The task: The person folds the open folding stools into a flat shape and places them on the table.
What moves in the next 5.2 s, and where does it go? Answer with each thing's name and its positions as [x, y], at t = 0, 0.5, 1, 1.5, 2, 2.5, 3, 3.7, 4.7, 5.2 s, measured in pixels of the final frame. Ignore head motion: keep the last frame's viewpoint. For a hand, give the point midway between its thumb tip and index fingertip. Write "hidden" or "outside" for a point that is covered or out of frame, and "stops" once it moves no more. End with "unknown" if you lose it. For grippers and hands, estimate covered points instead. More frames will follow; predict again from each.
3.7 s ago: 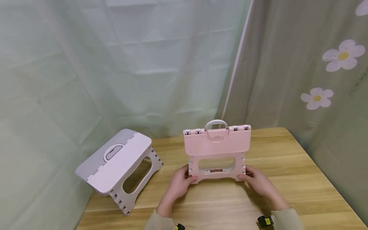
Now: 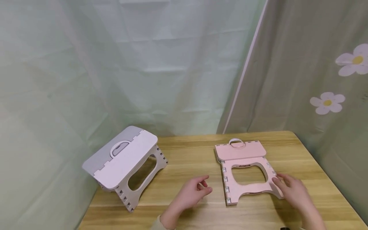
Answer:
white and grey folding stool: [125, 165] [125, 165] [125, 165] [125, 165] [125, 165] [126, 165] [125, 165] [133, 164] [161, 161] [167, 160]
left hand: [204, 184] [173, 185] [140, 207] [123, 208] [118, 198] [118, 197] [119, 198] [123, 196] [141, 190] [144, 187]
right hand: [270, 174] [259, 170] [244, 171] [239, 170] [236, 170] [235, 172] [234, 172] [231, 172] [218, 179] [209, 181]

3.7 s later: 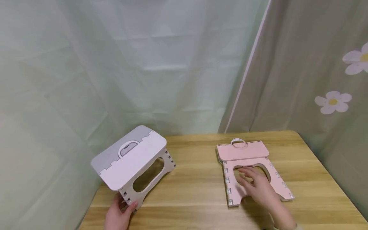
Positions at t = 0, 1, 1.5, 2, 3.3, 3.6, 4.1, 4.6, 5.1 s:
white and grey folding stool: [134, 165] [162, 163] [168, 162] [170, 160] [174, 158] stops
left hand: [124, 198] [142, 191] [145, 188] [145, 184] [152, 180] stops
right hand: [233, 174] [220, 181] [211, 182] [201, 182] [194, 182] stops

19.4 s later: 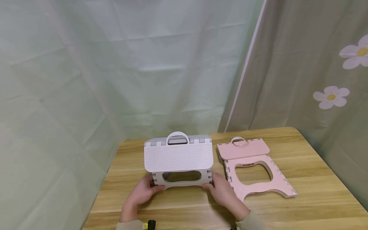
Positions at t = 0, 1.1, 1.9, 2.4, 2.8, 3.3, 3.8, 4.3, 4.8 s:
right hand: [197, 182] [198, 182] [199, 181] [198, 181] [198, 182] [197, 180] [197, 180] [201, 176] [201, 175]

